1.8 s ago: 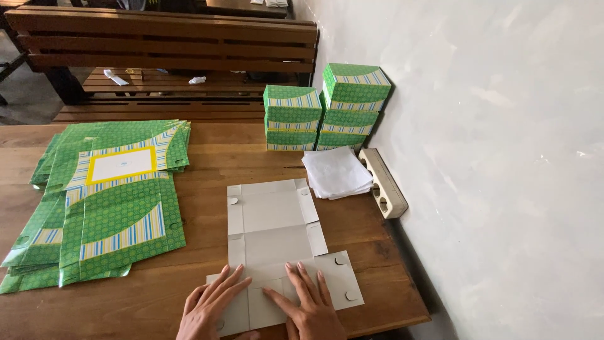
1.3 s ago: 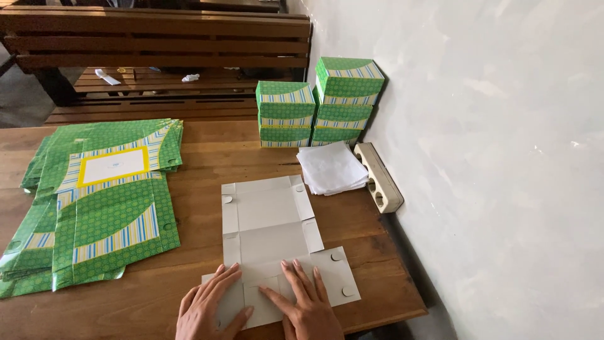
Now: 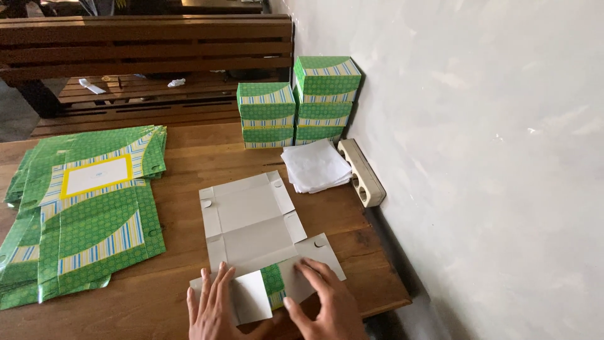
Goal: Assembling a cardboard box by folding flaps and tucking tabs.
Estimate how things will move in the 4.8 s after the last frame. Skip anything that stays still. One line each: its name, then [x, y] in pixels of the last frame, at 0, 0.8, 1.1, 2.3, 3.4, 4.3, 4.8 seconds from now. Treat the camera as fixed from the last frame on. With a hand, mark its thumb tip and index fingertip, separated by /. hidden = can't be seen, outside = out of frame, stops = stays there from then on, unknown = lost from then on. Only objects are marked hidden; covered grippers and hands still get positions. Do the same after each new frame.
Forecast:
green patterned cardboard box blank: [261, 250] [265, 261] [262, 261] [280, 275] [265, 286] [252, 272] [252, 274]
left hand: [279, 318]/[231, 268] [239, 338]/[246, 338] [232, 322]/[268, 288] outside/[332, 339] [220, 269]/[249, 264] [295, 306]/[269, 249] [293, 311]/[274, 252]
right hand: [288, 299]/[297, 262] [358, 291]/[339, 286] [333, 286]/[297, 281] [363, 286]/[367, 302] [288, 286]/[285, 275] [302, 277]/[302, 251] [299, 282]/[299, 249]

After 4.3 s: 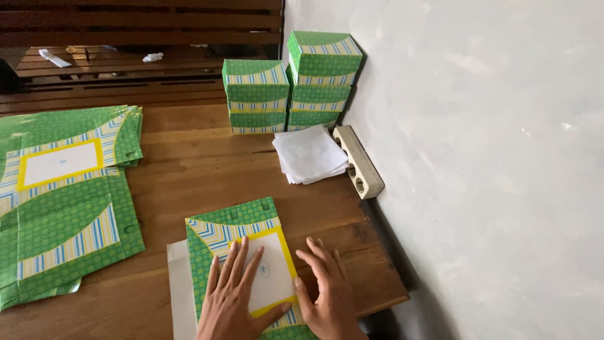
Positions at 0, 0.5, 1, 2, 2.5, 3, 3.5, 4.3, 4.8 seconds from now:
green patterned cardboard box blank: [243, 274] [244, 275] [243, 273] [236, 250] [236, 251] [236, 250] [239, 245] [237, 250] [241, 255]
left hand: [290, 307]/[262, 248] [288, 312]/[269, 252] [289, 314]/[268, 253] [277, 285]/[267, 249] [273, 281]/[267, 252] [264, 273]/[267, 253] [268, 270]/[269, 253] [278, 279]/[266, 252] [248, 300]/[243, 251]
right hand: [299, 279]/[298, 251] [296, 284]/[296, 248] [286, 259]/[298, 217] [301, 298]/[309, 253] [295, 278]/[303, 242] [280, 235]/[292, 210] [296, 280]/[299, 248] [293, 280]/[294, 256] [283, 240]/[299, 242]

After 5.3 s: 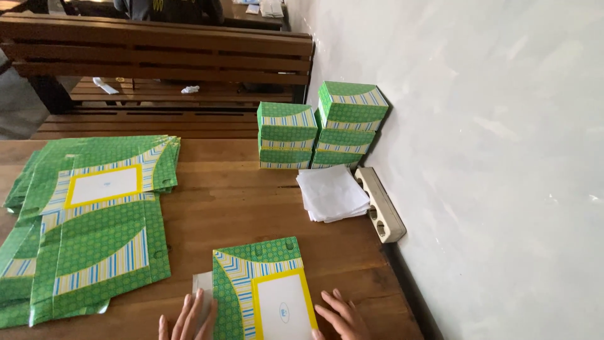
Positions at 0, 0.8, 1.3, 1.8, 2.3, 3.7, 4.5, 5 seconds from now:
green patterned cardboard box blank: [260, 295] [260, 294] [280, 302] [291, 310] [296, 311] [325, 309] [332, 312] [331, 311]
left hand: [214, 322]/[217, 300] [238, 335]/[263, 275] outside/[289, 316] outside outside/[197, 330] outside/[301, 329] [269, 282]/[269, 262] [273, 324]/[267, 254]
right hand: [316, 329]/[317, 306] [316, 330]/[310, 310] [377, 300]/[360, 290] [381, 329]/[370, 311] outside/[270, 315] [367, 235]/[285, 219] [308, 325]/[305, 287] [307, 322]/[304, 287]

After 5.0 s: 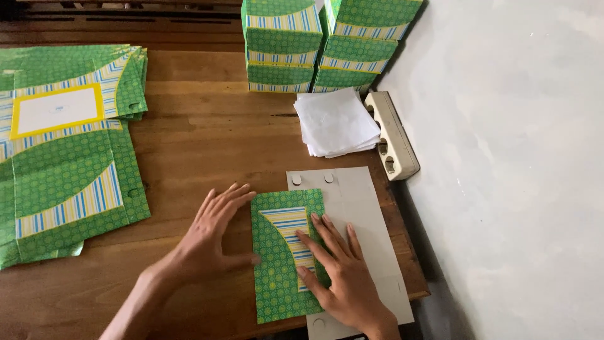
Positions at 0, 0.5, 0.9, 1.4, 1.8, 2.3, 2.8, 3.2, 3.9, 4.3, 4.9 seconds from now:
green patterned cardboard box blank: [326, 255] [324, 253] [325, 249] [325, 250] [325, 249] [327, 249] [328, 241] [324, 240] [323, 240] [327, 242] [285, 253]
left hand: [261, 266]/[253, 193] [265, 272]/[253, 206] [254, 215]/[254, 174] [265, 255]/[256, 190] [272, 314]/[261, 221] [254, 215]/[254, 186] [281, 284]/[263, 220] [331, 286]/[304, 228] [334, 265]/[305, 207] [301, 278]/[277, 212] [190, 280]/[154, 235]
right hand: [299, 267]/[296, 230] [297, 267]/[295, 229] [298, 266]/[296, 229] [298, 266]/[296, 229] [298, 266]/[297, 229] [300, 268]/[297, 230] [307, 262]/[320, 215] [338, 245]/[351, 204] [351, 242]/[356, 207] [345, 246]/[348, 211] [312, 263]/[304, 240]

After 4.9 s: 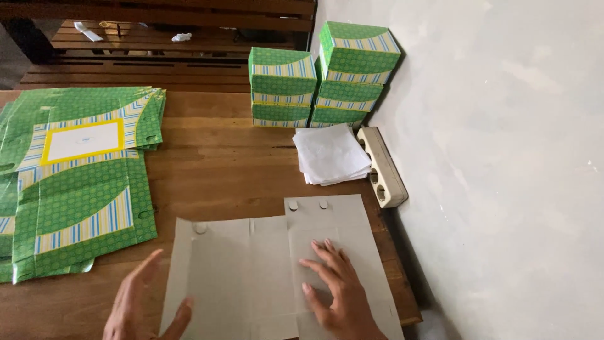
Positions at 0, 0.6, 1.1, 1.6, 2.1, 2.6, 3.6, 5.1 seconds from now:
green patterned cardboard box blank: [281, 274] [274, 278] [274, 279] [276, 286] [198, 314] [285, 261] [242, 275] [242, 276]
left hand: [191, 298]/[162, 253] outside/[278, 277] outside/[276, 284] outside/[238, 328] outside/[215, 319] [280, 327]/[256, 264] [259, 302]/[257, 266] [257, 315]/[263, 264]
right hand: [306, 285]/[300, 263] [340, 307]/[333, 277] [382, 336]/[374, 304] outside/[311, 306] [245, 328]/[234, 303] [314, 309]/[330, 280] [309, 305]/[304, 287] [300, 241]/[313, 208]

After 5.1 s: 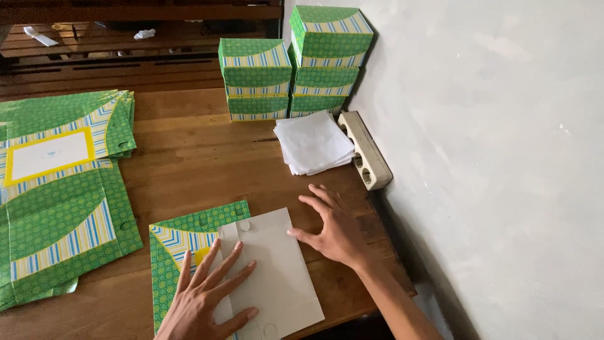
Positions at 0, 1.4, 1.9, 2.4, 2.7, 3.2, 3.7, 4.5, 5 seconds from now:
green patterned cardboard box blank: [236, 274] [236, 275] [235, 277] [234, 276] [242, 278] [308, 259] [265, 242] [258, 266] [253, 271]
left hand: [256, 311]/[256, 260] [255, 312]/[233, 246] [254, 312]/[240, 250] [258, 303]/[225, 252] [257, 279]/[220, 238] [284, 273]/[289, 232] [132, 280]/[114, 230] [302, 327]/[288, 274] [305, 327]/[293, 273]
right hand: [290, 232]/[300, 198] [292, 246]/[297, 211] [290, 229]/[295, 200] [303, 309]/[312, 249] [307, 298]/[315, 253] [362, 257]/[351, 238] [372, 252]/[358, 234] [379, 298]/[353, 280] [353, 296]/[351, 285]

